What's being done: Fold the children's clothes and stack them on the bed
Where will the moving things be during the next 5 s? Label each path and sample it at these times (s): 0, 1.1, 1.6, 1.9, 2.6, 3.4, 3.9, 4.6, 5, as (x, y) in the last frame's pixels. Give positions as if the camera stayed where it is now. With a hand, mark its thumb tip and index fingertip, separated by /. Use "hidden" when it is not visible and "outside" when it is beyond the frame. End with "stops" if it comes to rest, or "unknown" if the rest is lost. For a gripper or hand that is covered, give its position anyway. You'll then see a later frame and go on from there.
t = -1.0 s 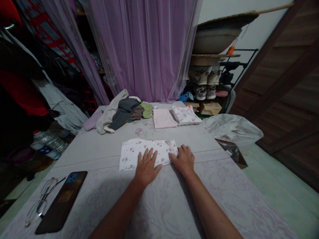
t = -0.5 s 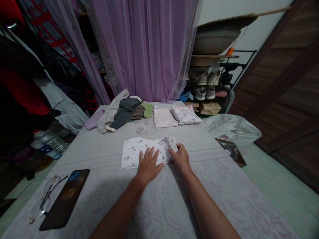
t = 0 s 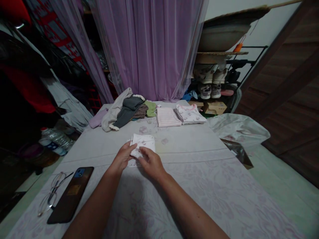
white patterned children's pants: (143, 146) (137, 151) (148, 145) (155, 152) (153, 151) stops
left hand: (139, 143)/(138, 141) (130, 152)/(127, 148) (150, 137)/(149, 135) (148, 143)/(146, 139) (138, 155)/(133, 147) (168, 141)/(163, 132) (167, 161)/(166, 149) (163, 158)/(165, 150) (164, 150)/(168, 143)
right hand: (141, 158)/(139, 149) (146, 157)/(148, 145) (152, 151)/(155, 139) (183, 150)/(192, 143) (171, 149)/(175, 147) (176, 141)/(175, 142) (170, 146)/(174, 140) (171, 145)/(176, 139) (177, 140)/(178, 138)

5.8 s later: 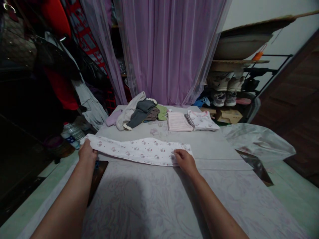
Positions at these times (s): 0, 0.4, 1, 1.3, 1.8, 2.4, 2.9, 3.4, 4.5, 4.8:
white patterned children's pants: (142, 151) (147, 153) (173, 154) stops
left hand: (92, 139)/(91, 138) (96, 137)/(96, 135) (120, 140)/(118, 138) (125, 146)/(123, 144) (122, 145)/(122, 145) (117, 148)/(115, 151) (117, 150)/(115, 149) (138, 157)/(137, 150) (122, 149)/(117, 151) (119, 150)/(114, 151)
right hand: (176, 154)/(173, 153) (186, 153)/(193, 149) (215, 145)/(221, 145) (208, 150)/(208, 144) (194, 156)/(193, 153) stops

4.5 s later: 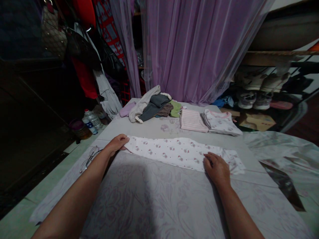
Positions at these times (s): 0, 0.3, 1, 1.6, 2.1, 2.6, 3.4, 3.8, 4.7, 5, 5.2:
white patterned children's pants: (180, 153) (180, 153) (181, 153) (181, 153) (191, 153) (197, 154) stops
left hand: (132, 139)/(127, 140) (129, 140)/(124, 140) (126, 146)/(123, 141) (128, 144)/(127, 144) (166, 144)/(165, 134) (182, 151)/(187, 146) (178, 151)/(179, 145) (162, 142)/(163, 136) (168, 151)/(168, 142) (165, 149)/(166, 141) (160, 149)/(159, 140)
right hand: (205, 158)/(204, 155) (205, 158)/(204, 155) (205, 158)/(204, 155) (206, 158)/(204, 155) (206, 158)/(204, 155) (207, 158)/(204, 155) (209, 157)/(206, 151) (180, 148)/(184, 141) (171, 150)/(172, 142) (178, 154)/(181, 145) (183, 156)/(186, 147)

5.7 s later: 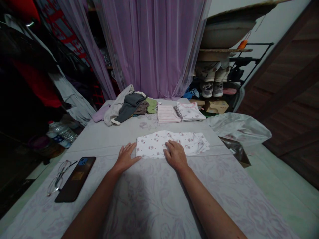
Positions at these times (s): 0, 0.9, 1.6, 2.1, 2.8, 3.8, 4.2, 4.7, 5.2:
left hand: (139, 156)/(137, 145) (140, 152)/(140, 151) (137, 155)/(141, 150) (135, 155)/(138, 148) (136, 154)/(138, 152) (137, 154)/(137, 148) (138, 154)/(136, 150) (137, 153)/(136, 155) (131, 163)/(139, 152)
right hand: (166, 149)/(165, 144) (150, 154)/(148, 151) (150, 152)/(148, 152) (154, 154)/(149, 154) (139, 139)/(138, 139) (140, 137)/(140, 138) (138, 139)/(136, 137) (164, 133)/(162, 130) (203, 149)/(194, 142)

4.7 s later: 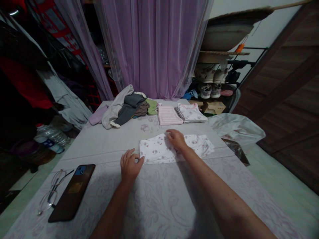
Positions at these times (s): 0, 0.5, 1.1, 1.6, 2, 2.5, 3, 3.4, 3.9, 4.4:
white patterned children's pants: (174, 149) (174, 149) (175, 148) (174, 145) (167, 147) stops
left hand: (140, 158)/(139, 160) (134, 169)/(141, 157) (137, 163)/(144, 157) (137, 134)/(140, 136) (137, 142)/(131, 137) (149, 156)/(149, 146) (166, 162)/(167, 160) (164, 163)/(164, 164) (170, 162)/(171, 162) (169, 161)/(169, 163)
right hand: (167, 136)/(165, 132) (206, 151)/(197, 144) (207, 151)/(202, 148) (213, 132)/(208, 133) (191, 132)/(190, 128) (175, 150)/(174, 142) (200, 146)/(203, 140) (201, 146)/(199, 140) (173, 141)/(169, 138) (169, 143)/(166, 140)

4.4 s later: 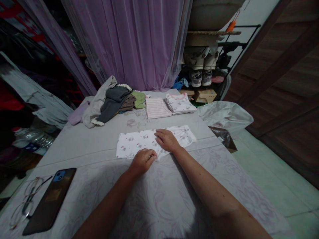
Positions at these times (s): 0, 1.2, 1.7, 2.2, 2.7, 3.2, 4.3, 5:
white patterned children's pants: (155, 142) (156, 141) (156, 139) (156, 133) (159, 133) (163, 129) (147, 144) (147, 143)
left hand: (155, 157)/(156, 159) (154, 146)/(154, 148) (147, 143)/(147, 142) (136, 149)/(137, 147) (136, 153)/(138, 149) (130, 140)/(133, 139) (129, 156)/(131, 157) (139, 156)/(140, 156)
right hand: (157, 138)/(154, 135) (158, 135)/(155, 135) (159, 137)/(159, 141) (165, 127)/(164, 129) (172, 123)/(171, 124) (185, 114)/(184, 115) (158, 159)/(156, 158) (159, 160)/(157, 159)

